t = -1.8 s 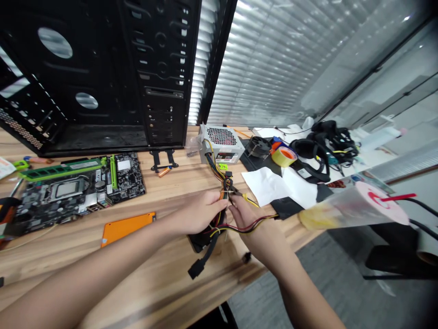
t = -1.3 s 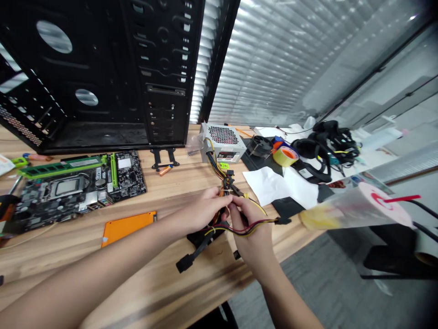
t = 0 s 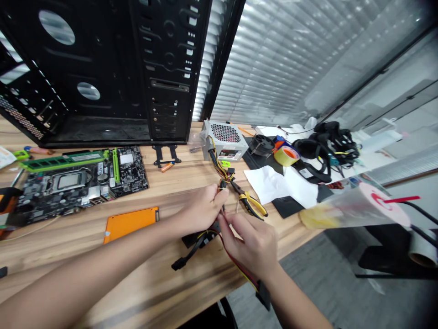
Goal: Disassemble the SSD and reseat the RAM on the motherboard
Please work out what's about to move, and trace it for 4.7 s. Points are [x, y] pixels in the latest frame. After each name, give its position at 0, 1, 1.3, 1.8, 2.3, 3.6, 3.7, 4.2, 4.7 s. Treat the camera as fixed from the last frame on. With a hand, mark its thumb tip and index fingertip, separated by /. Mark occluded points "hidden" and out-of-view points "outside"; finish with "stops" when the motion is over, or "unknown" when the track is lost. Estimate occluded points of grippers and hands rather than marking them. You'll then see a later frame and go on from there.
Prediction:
multicolored power supply cable bundle: [222, 201] [221, 199] [221, 198] [223, 198] [222, 200] [220, 207] [218, 204] [213, 203] [209, 202]
black SATA data cable: hidden hidden hidden [287, 247] [288, 218] [284, 235] [274, 238] [229, 252] [237, 251]
left hand: [227, 190]/[221, 202] [226, 186]/[219, 201] [226, 188]/[220, 201] [230, 185]/[227, 198] [229, 183]/[222, 202] [220, 187]/[221, 188] [219, 182]/[221, 185] [218, 189]/[215, 196] [213, 184]/[214, 189]
right hand: [223, 217]/[225, 228] [223, 204]/[225, 209] [220, 204]/[230, 213] [227, 201]/[227, 191] [216, 208]/[222, 196] [226, 197]/[223, 193] [231, 197]/[221, 191] [220, 198]/[215, 191] [245, 192]/[247, 192]

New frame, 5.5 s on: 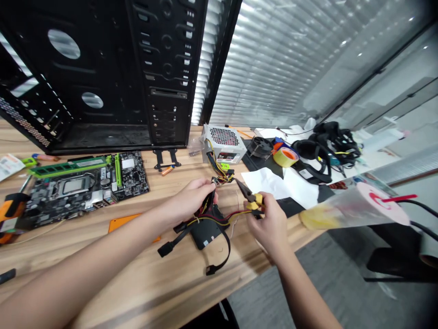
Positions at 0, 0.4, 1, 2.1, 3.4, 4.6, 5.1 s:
multicolored power supply cable bundle: [208, 203] [210, 204] [211, 206] [211, 203] [176, 180] [170, 223] hidden
yellow-handled pliers: [253, 200] [239, 205] [232, 205] [238, 202] [208, 183] [190, 204] hidden
black SATA data cable: [228, 245] [229, 248] [239, 251] [230, 258] hidden hidden hidden
left hand: [215, 186]/[216, 195] [215, 191]/[216, 196] [216, 192]/[217, 196] [218, 197]/[216, 201] [175, 215]/[164, 225] [175, 237]/[173, 254] unknown
right hand: [247, 205]/[252, 199] [240, 211]/[242, 205] [238, 213]/[239, 213] [244, 210]/[245, 205] [217, 189]/[218, 183] [195, 206]/[199, 195] [196, 196]/[197, 193]

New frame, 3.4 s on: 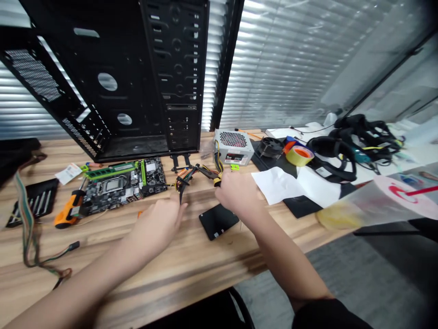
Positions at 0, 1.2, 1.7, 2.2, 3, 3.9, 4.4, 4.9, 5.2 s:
multicolored power supply cable bundle: [188, 176] [184, 209] hidden hidden [195, 198] [200, 184] [201, 184] [204, 190] [202, 193]
yellow-handled pliers: [215, 179] [201, 190] hidden hidden [219, 192] [221, 187] stops
black SATA data cable: hidden hidden hidden hidden [184, 242] [181, 237] [182, 242] [195, 241] [196, 241]
left hand: [189, 205]/[180, 213] [188, 222]/[186, 234] unknown
right hand: [225, 186]/[226, 180] [206, 200]/[210, 192] [207, 192]/[208, 190] [205, 196]/[204, 193] [225, 201]/[226, 194] [225, 190]/[226, 185] stops

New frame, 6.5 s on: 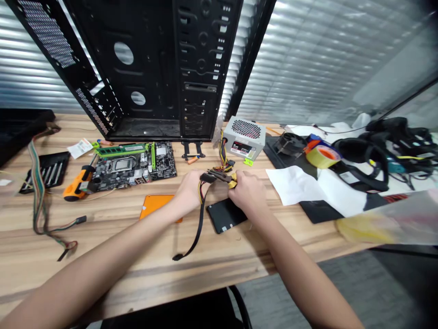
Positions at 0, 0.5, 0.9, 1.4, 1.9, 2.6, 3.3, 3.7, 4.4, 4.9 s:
multicolored power supply cable bundle: [208, 179] [207, 180] [223, 179] [210, 190] [205, 178] [196, 155] [197, 142] [204, 130] [203, 136] [208, 138]
yellow-handled pliers: [231, 179] [230, 178] [245, 173] [245, 176] [244, 178] [243, 138] [213, 85] [260, 60] [227, 73] [247, 76]
black SATA data cable: [199, 228] [200, 229] [212, 255] [190, 220] [184, 187] [174, 129] [176, 72] [207, 46] [184, 66] [207, 61]
left hand: [214, 177]/[206, 189] [214, 175]/[216, 185] [225, 183]/[217, 197] [220, 176]/[209, 190] unknown
right hand: [236, 186]/[236, 182] [235, 187]/[235, 181] [246, 183]/[245, 180] [250, 184]/[248, 182] [251, 186]/[248, 183] [228, 144]/[230, 144] [189, 95]/[202, 100] [224, 62]/[237, 75] [205, 79]/[215, 89] [232, 73]/[236, 87]

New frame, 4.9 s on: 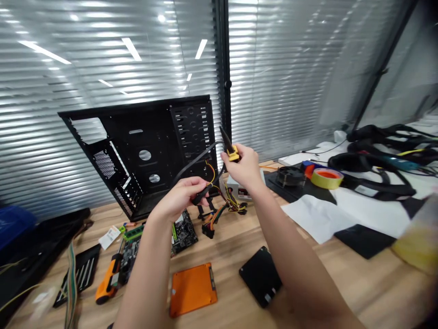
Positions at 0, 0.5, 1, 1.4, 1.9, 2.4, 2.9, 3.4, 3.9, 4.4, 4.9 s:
multicolored power supply cable bundle: [220, 199] [221, 202] [221, 203] [221, 205] [223, 201] [223, 198] [224, 200] [223, 202] [221, 203] [222, 210] [231, 212]
yellow-handled pliers: [232, 153] [233, 152] [247, 149] [245, 146] [245, 147] [242, 149] [242, 150] [241, 150] [236, 151] [235, 153] [241, 149]
black SATA data cable: [205, 153] [208, 151] [224, 148] [234, 145] [254, 143] [253, 142] [253, 142] [251, 154] [241, 161] [223, 169] [224, 164]
left hand: [211, 184]/[208, 191] [211, 196]/[217, 185] [207, 194]/[213, 186] [211, 193]/[215, 191] [224, 208]/[223, 192] [229, 219]/[226, 192] [224, 214]/[224, 195] [218, 206]/[223, 196] [216, 206]/[217, 198] [207, 197]/[208, 195] [229, 199]/[220, 207]
right hand: [222, 154]/[228, 160] [223, 153]/[227, 157] [235, 150]/[238, 154] [228, 144]/[234, 146] [231, 137]/[232, 147] [229, 137]/[229, 148] [227, 138]/[228, 149] [224, 142]/[224, 151] [215, 147]/[222, 155] [217, 159]/[226, 159] [232, 153]/[234, 151]

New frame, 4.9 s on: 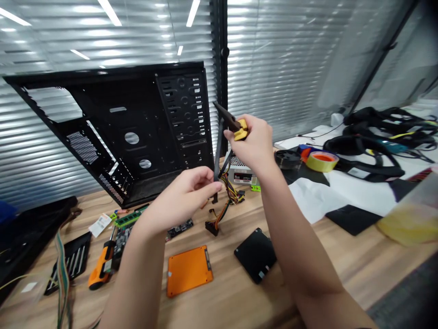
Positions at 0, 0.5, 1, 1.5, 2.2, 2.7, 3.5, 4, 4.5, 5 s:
multicolored power supply cable bundle: [227, 197] [213, 226] stops
yellow-handled pliers: [239, 128] [252, 126] [245, 133] [245, 149] [245, 156] [247, 158] [247, 168] stops
black SATA data cable: [220, 144] [221, 138] [216, 142] [214, 147] [191, 155] [194, 174] [177, 212] [173, 213] stops
left hand: [225, 184]/[215, 192] [206, 190]/[203, 183] [198, 180]/[201, 173] [191, 170]/[192, 160] [183, 180]/[183, 171] [177, 193]/[180, 186] [161, 219]/[165, 214] [160, 238]/[165, 238] [160, 238]/[166, 240] unknown
right hand: [229, 133]/[231, 131] [242, 132]/[246, 131] [236, 142]/[243, 142] [235, 154]/[248, 148] [237, 163]/[248, 160] [237, 164]/[247, 162] [173, 216]/[170, 217] [178, 208]/[179, 207] [178, 212]/[183, 210] [182, 210]/[185, 211]

